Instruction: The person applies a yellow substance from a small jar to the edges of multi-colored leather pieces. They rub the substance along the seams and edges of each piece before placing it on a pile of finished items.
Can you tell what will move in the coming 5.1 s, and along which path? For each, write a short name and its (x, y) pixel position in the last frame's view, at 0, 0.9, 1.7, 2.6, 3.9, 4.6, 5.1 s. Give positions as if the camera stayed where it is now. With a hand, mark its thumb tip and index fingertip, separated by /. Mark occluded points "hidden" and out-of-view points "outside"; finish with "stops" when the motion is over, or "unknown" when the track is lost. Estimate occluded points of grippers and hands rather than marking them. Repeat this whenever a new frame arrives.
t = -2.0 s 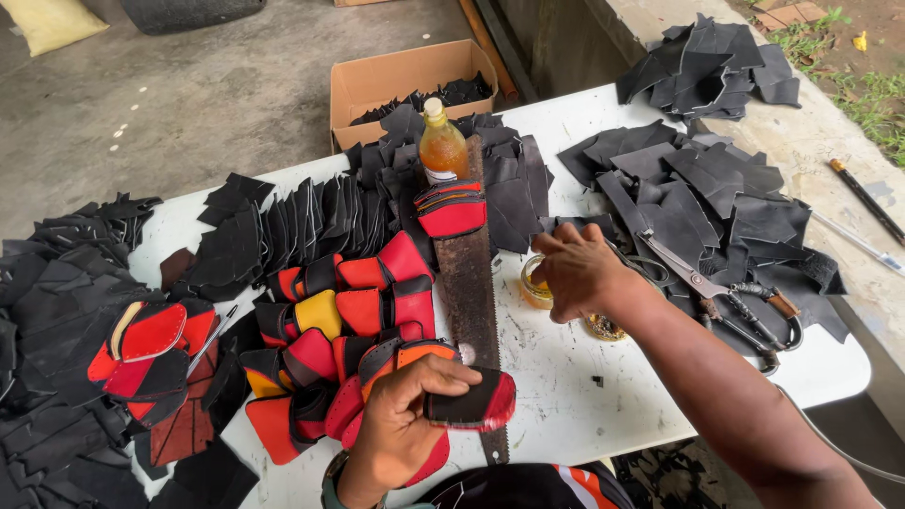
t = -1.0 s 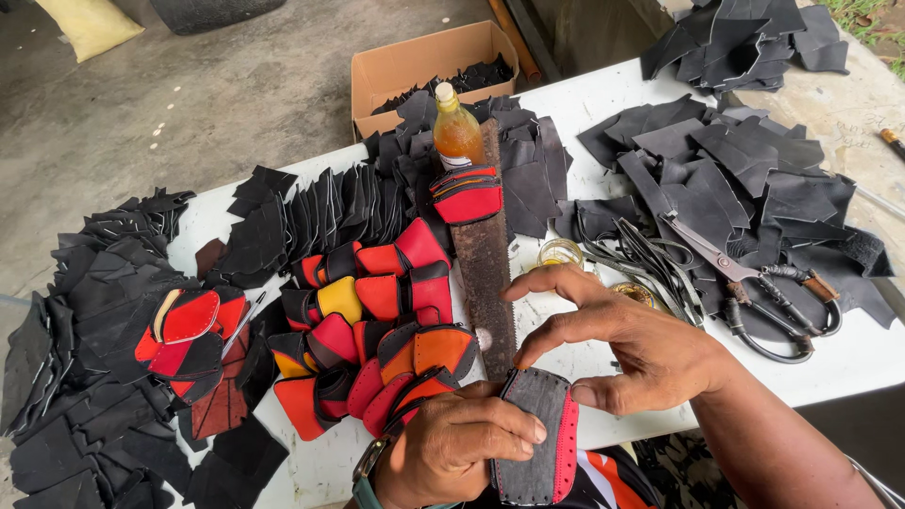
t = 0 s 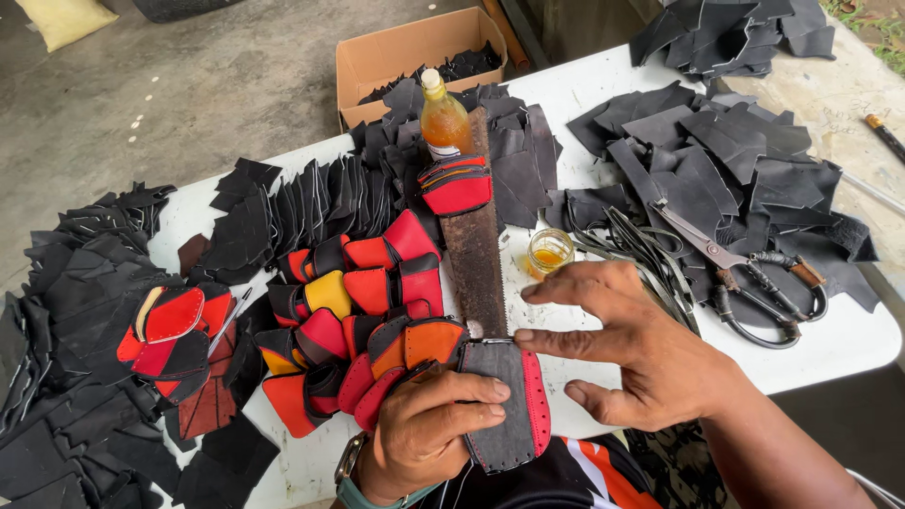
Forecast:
red and black leather pouch: (505, 404) (459, 364) (480, 370) (484, 371) (455, 332) (456, 325) (458, 351)
left hand: (487, 411)/(490, 413) (455, 374)/(453, 371) (470, 393)/(478, 393) (481, 389)/(482, 386) (453, 351)/(460, 345) (459, 347)/(461, 336) (445, 366)/(438, 349)
right hand: (585, 395)/(531, 344) (561, 328)/(543, 290) (596, 302)/(575, 273) (582, 389)/(527, 359) (543, 434)/(503, 378) (541, 403)/(495, 373) (574, 275)/(560, 258)

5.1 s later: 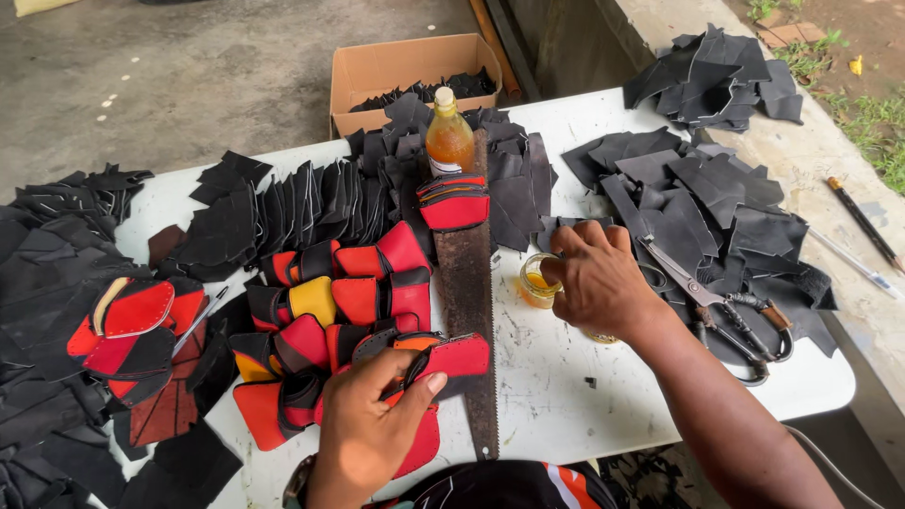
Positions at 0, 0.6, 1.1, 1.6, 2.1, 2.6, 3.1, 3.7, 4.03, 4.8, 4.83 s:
red and black leather pouch: (452, 363) (456, 373) (491, 405) (502, 411) (487, 389) (481, 370) (460, 349) (446, 337) (455, 335) (440, 332) (442, 332)
left hand: (438, 378)/(431, 361) (445, 374)/(443, 362) (479, 394)/(487, 371) (494, 401)/(501, 379) (481, 383)/(478, 363) (469, 364)/(455, 345) (447, 345)/(436, 324) (444, 343)/(431, 326) (451, 339)/(437, 323) (434, 342)/(418, 332) (435, 342)/(418, 334)
right hand: (565, 296)/(551, 278) (574, 307)/(532, 289) (594, 392)/(548, 358) (569, 397)/(528, 371) (578, 398)/(536, 359) (568, 405)/(520, 357) (561, 378)/(526, 348) (550, 312)/(537, 284) (540, 377)/(493, 320) (555, 319)/(537, 288) (554, 318)/(536, 290)

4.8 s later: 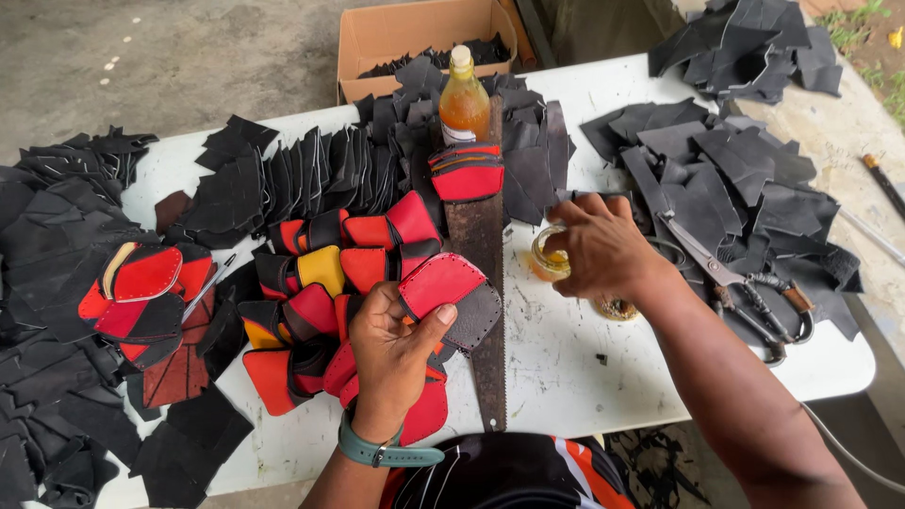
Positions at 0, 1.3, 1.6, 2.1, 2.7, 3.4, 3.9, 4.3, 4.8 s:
red and black leather pouch: (451, 300) (480, 302) (464, 291) (460, 285) (467, 286) (479, 318) (500, 387) (484, 228) (490, 185)
left hand: (444, 310)/(427, 301) (471, 311)/(457, 292) (456, 300)/(440, 287) (453, 294)/(434, 289) (455, 292)/(446, 276) (466, 314)/(476, 298) (488, 353)/(503, 333) (470, 230)/(465, 224) (478, 174)/(473, 178)
right hand: (566, 290)/(548, 261) (577, 370)/(540, 324) (555, 376)/(517, 321) (549, 375)/(501, 336) (547, 361)/(512, 328) (553, 347)/(523, 316) (559, 356)/(531, 313) (627, 314)/(650, 240) (618, 316)/(639, 251)

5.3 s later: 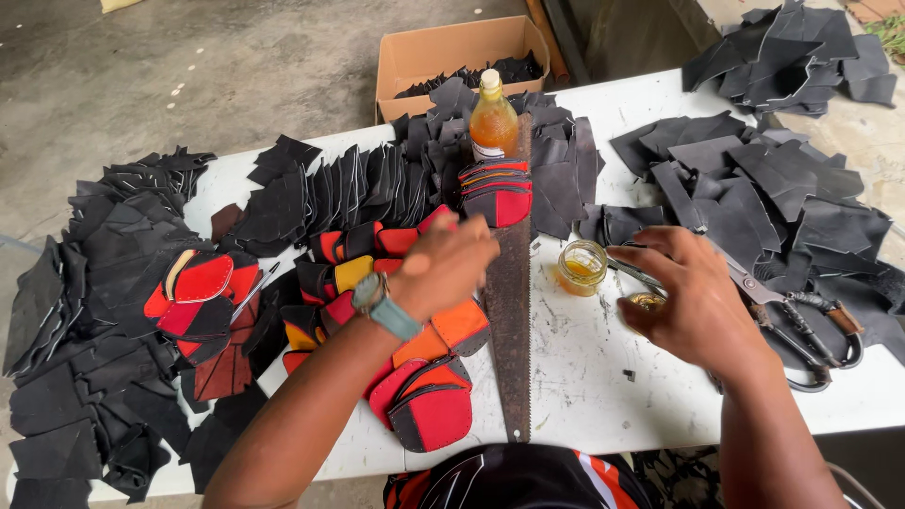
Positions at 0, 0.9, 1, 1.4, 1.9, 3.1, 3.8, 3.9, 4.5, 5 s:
orange and black leather pouch: (460, 327) (494, 316) (504, 329) (545, 360) (539, 361) (519, 384) (487, 351) (485, 348) (490, 354) (493, 353)
left hand: (473, 270)/(483, 260) (489, 309)/(496, 289) (504, 318)/(511, 307) (541, 365)/(536, 354) (533, 366)/(530, 354) (523, 382)/(524, 364) (478, 337)/(484, 324) (480, 345)/(482, 326) (493, 356)/(485, 334) (491, 349)/(490, 333)
right hand: (621, 308)/(610, 251) (615, 311)/(592, 270) (613, 309)/(599, 272) (603, 397)/(562, 350) (600, 401)/(560, 361) (577, 412)/(536, 358) (595, 315)/(591, 280) (593, 291)/(582, 255) (589, 394)/(538, 348) (561, 400)/(523, 348)

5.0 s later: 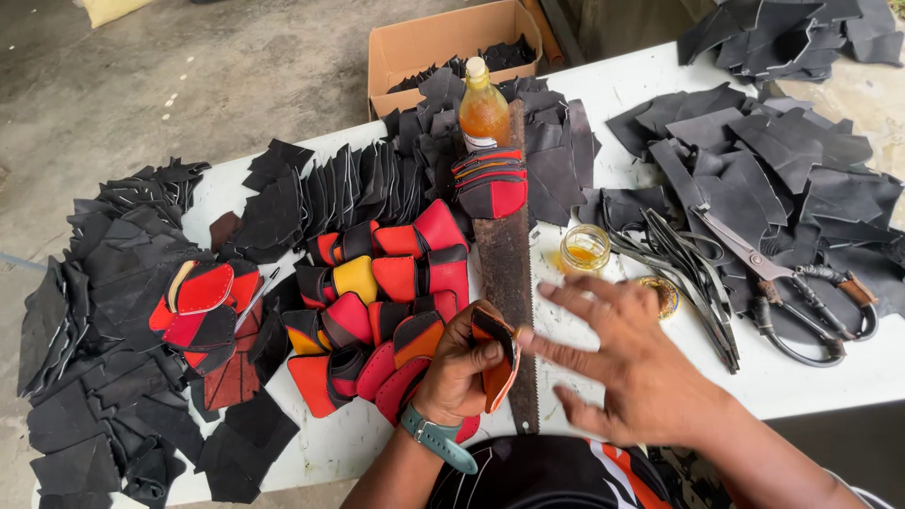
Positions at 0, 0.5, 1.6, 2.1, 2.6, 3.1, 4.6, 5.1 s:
orange and black leather pouch: (495, 355) (495, 354) (508, 360) (501, 335) (510, 356) (496, 325) (478, 319) (505, 321)
left hand: (497, 349)/(494, 332) (493, 335)/(498, 319) (508, 355)/(517, 330) (502, 337)/(506, 305) (509, 361)/(517, 322) (500, 335)/(504, 307) (479, 323)/(479, 306) (500, 326)/(510, 310)
right hand: (569, 398)/(527, 347) (613, 293)/(594, 245) (583, 404)/(534, 348) (575, 419)/(545, 362) (574, 380)/(539, 307) (574, 411)/(550, 349) (630, 309)/(602, 273) (585, 391)/(542, 319)

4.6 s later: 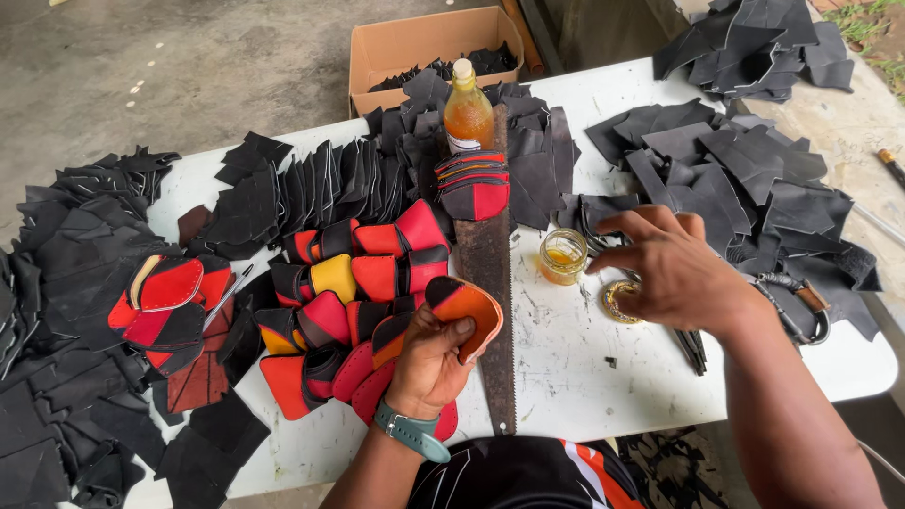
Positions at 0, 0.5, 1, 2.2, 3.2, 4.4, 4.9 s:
orange and black leather pouch: (465, 317) (493, 319) (479, 294) (484, 294) (481, 292) (485, 294) (488, 297)
left hand: (466, 321)/(467, 303) (488, 324)/(499, 307) (478, 308)/(484, 297) (478, 296)/(485, 290) (475, 297)/(471, 297) (486, 297)/(491, 291) (489, 301)/(496, 294)
right hand: (615, 307)/(588, 271) (575, 389)/(534, 317) (552, 367)/(517, 319) (541, 341)/(514, 284) (580, 276)/(574, 250) (549, 345)/(518, 318) (541, 374)/(506, 349)

